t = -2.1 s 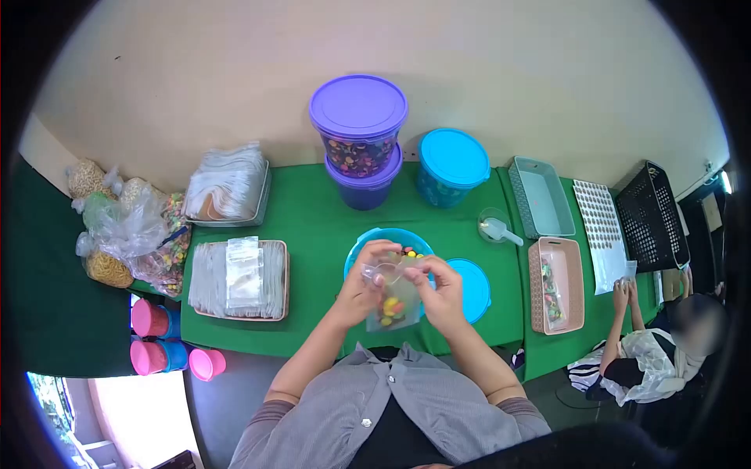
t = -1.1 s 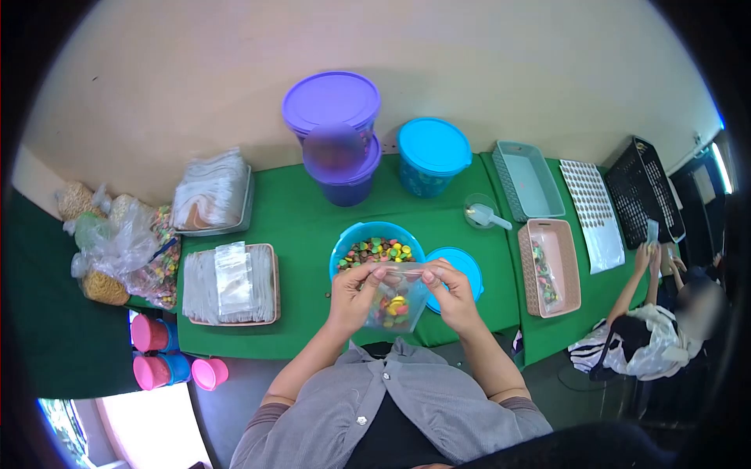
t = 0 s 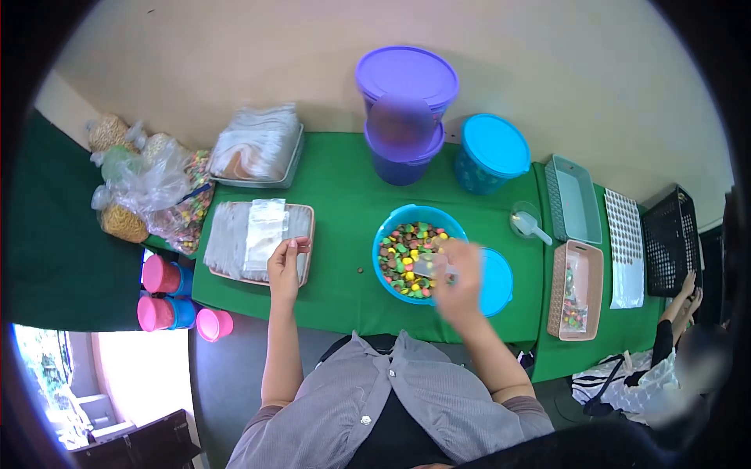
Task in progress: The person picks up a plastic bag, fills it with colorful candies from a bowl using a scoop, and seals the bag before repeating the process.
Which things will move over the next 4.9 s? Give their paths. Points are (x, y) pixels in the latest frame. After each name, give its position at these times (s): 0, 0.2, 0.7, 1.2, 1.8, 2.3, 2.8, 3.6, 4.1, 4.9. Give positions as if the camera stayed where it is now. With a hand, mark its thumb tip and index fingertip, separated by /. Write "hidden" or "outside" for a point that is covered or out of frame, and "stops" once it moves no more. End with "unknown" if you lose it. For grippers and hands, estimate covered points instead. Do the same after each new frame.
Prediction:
clear zip bag: hidden hidden hidden hidden (261, 236) (282, 227) (327, 216) (315, 225) (278, 253) (369, 301)
clear zip bag: hidden hidden hidden hidden hidden hidden (273, 233) (222, 239) stops
left hand: (293, 240)/(306, 240) (263, 253)/(275, 252) (239, 258)/(248, 255) (255, 258)/(240, 245) (255, 263)/(244, 256) (250, 268)/(242, 259) (262, 249)/(246, 243) (204, 244)/(196, 242) (262, 242)/(257, 217) (396, 319)/(404, 285)
right hand: (438, 265)/(437, 245) (334, 299)/(321, 284) (338, 279)/(334, 271) (375, 240)/(377, 222) (279, 258)/(293, 254) (300, 236)/(300, 239) (342, 230)/(339, 223) (331, 236)/(328, 229) (304, 267)/(299, 261) (396, 310)/(400, 310)

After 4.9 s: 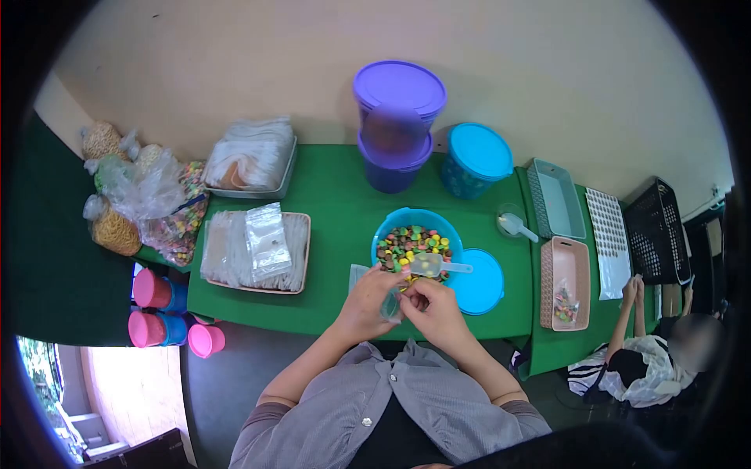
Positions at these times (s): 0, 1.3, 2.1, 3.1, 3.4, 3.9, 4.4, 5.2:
clear plastic scoop: (433, 265) (433, 265) (423, 266) (405, 257) (403, 264) (411, 263) (418, 255) (454, 241)
clear zip bag: (375, 293) (399, 263) (362, 244) (379, 252) (378, 254) (375, 253) (334, 244) (417, 243)
left hand: (401, 311)/(409, 275) (388, 252)/(361, 222) (375, 243)/(341, 211) (395, 253)/(373, 232) (394, 254)/(372, 233) (396, 255)/(371, 232) (353, 240)/(330, 221) (430, 261)/(429, 220)
right hand: (402, 300)/(405, 300) (412, 263)/(403, 270) (425, 260)/(430, 252) (421, 270)/(420, 264) (409, 266)/(413, 267) (415, 250)/(419, 249) (423, 241)/(418, 242) (503, 225)/(493, 219)

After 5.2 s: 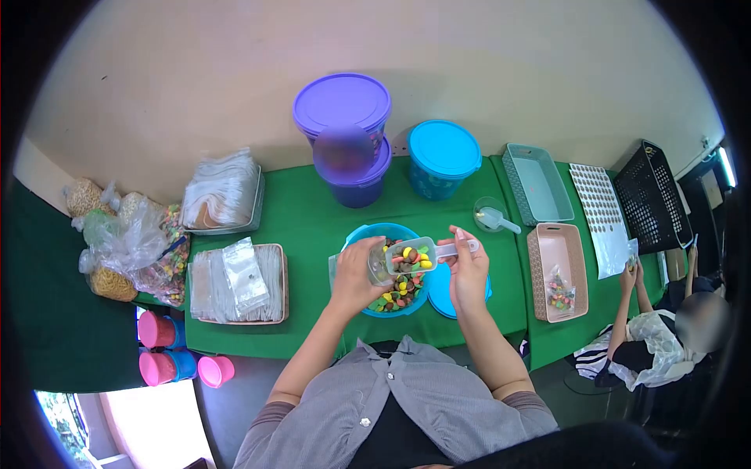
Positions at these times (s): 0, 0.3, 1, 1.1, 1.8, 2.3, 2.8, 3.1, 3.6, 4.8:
clear plastic scoop: (420, 253) (418, 253) (406, 256) (416, 241) (388, 269) (380, 272) (403, 252) (398, 277) (399, 271) (387, 286)
clear zip bag: (373, 266) (381, 263) (372, 265) (353, 264) (306, 267) (314, 272) (354, 276) (378, 285) (344, 292) (360, 309)
left hand: (391, 281)/(381, 241) (393, 278)/(387, 236) (397, 269)/(374, 240) (380, 265)/(352, 238) (327, 266)/(298, 242) (336, 271)/(307, 246) (367, 286)/(352, 249) (394, 295)/(379, 252) (334, 276)/(329, 250) (371, 293)/(357, 261)
right hand: (462, 235)/(452, 229) (457, 233)/(449, 229) (415, 251)/(417, 232) (429, 233)/(433, 216) (394, 246)/(392, 253) (396, 248)/(391, 254) (445, 223)/(431, 229) (410, 269)/(410, 264) (414, 258)/(413, 257) (402, 267)/(398, 255)

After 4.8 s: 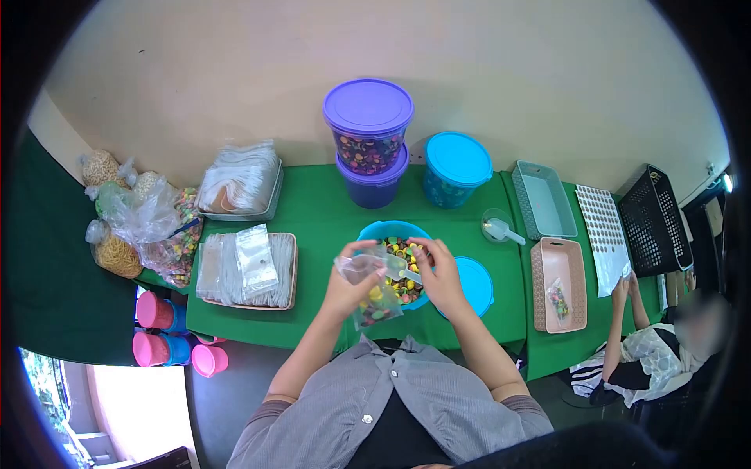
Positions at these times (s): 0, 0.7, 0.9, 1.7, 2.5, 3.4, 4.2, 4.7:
clear plastic scoop: (400, 271) (387, 252) (387, 252) (380, 263) (423, 248) (411, 252) (417, 262) hidden
clear zip bag: (372, 291) (325, 280) (311, 273) (322, 273) (347, 273) (373, 292) (367, 275) (396, 282)
left hand: (385, 275)/(374, 246) (333, 261)/(325, 234) (324, 263)/(312, 238) (333, 261)/(326, 236) (362, 255)/(363, 238) (370, 244)/(396, 262) (373, 255)/(368, 255) (391, 264)/(391, 264)
right hand: (415, 255)/(412, 244) (391, 250)/(392, 245) (401, 240)/(396, 244) (405, 248)/(397, 251) (452, 233)/(443, 238) (435, 221)/(430, 227) (431, 247)/(441, 238) (404, 268)/(401, 262)

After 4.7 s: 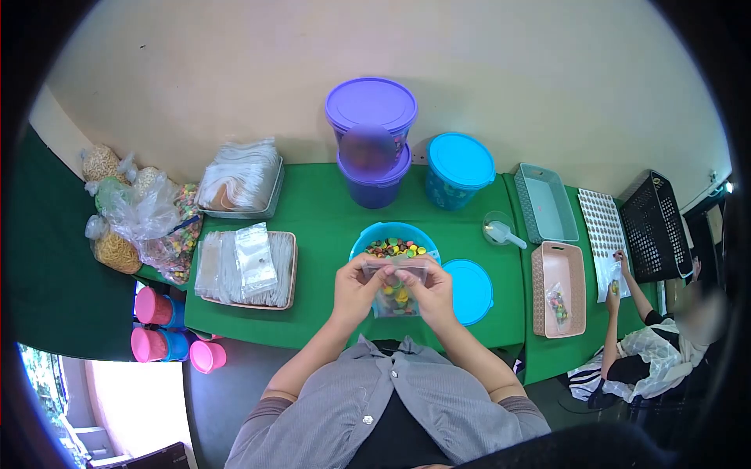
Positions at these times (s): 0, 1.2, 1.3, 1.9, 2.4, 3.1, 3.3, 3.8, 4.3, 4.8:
clear plastic scoop: hidden (412, 261) (412, 261) (412, 261) (412, 261) (412, 261) (412, 261) (412, 261) (395, 266) (378, 243)
clear zip bag: (395, 290) (562, 299) (558, 298) (552, 304) stops
clear zip bag: hidden (258, 251) (258, 251) (268, 261) (371, 243) (373, 286) (357, 276) (350, 290) (307, 282) (344, 272)
left hand: (391, 268)/(391, 267) (278, 287)/(269, 273) (280, 288)/(270, 274) (269, 283)/(268, 274) (336, 290)/(333, 270) (373, 291)/(369, 268) (392, 303)/(384, 262) (376, 295)/(351, 269) (326, 276)/(296, 261) (359, 272)/(339, 259)
right hand: (404, 273)/(401, 266) (566, 317)/(572, 316) (565, 322)/(572, 327) (488, 254)/(497, 238) (377, 258)/(367, 257) (381, 288)/(387, 275) (381, 297)/(386, 291) (372, 300)/(376, 259) (406, 263)/(406, 239) (402, 248)/(393, 234)

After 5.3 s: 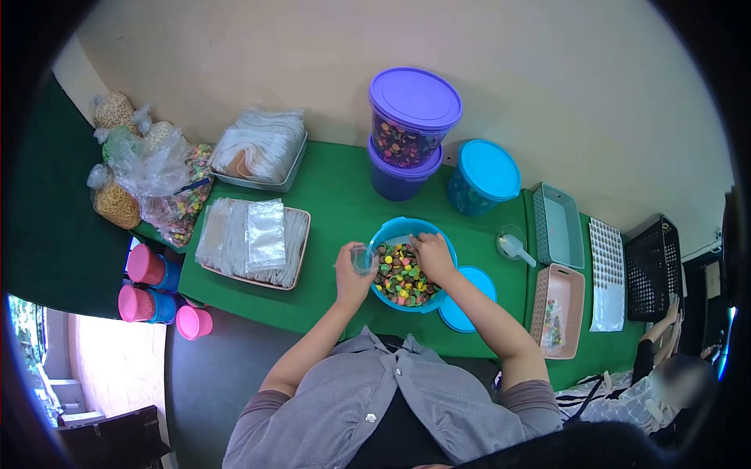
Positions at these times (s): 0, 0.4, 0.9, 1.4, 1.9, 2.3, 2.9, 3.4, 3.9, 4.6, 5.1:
clear plastic scoop: (399, 243) (397, 251) (409, 253) (412, 254) (452, 248) (459, 253) (475, 240) (418, 271) (410, 264) (471, 247) (459, 241)
clear zip bag: (363, 259) (361, 259) (361, 260) (356, 255) (392, 241) (426, 258) (413, 251) (394, 245) (371, 238) (421, 262) (404, 260)
left hand: (377, 261)/(360, 247) (377, 263)/(359, 247) (375, 263)/(357, 247) (375, 257)/(353, 240) (413, 246)/(393, 220) (435, 273)/(429, 243) (430, 259)/(415, 232) unknown
right hand: (419, 248)/(414, 239) (411, 259)/(410, 254) (413, 244)/(415, 240) (436, 241)/(423, 245) (491, 243)/(479, 241) (501, 239)/(492, 234) (500, 234)/(499, 222) (439, 258)/(434, 258) (441, 251)/(433, 250) (521, 229)/(509, 226) (486, 238)/(481, 233)

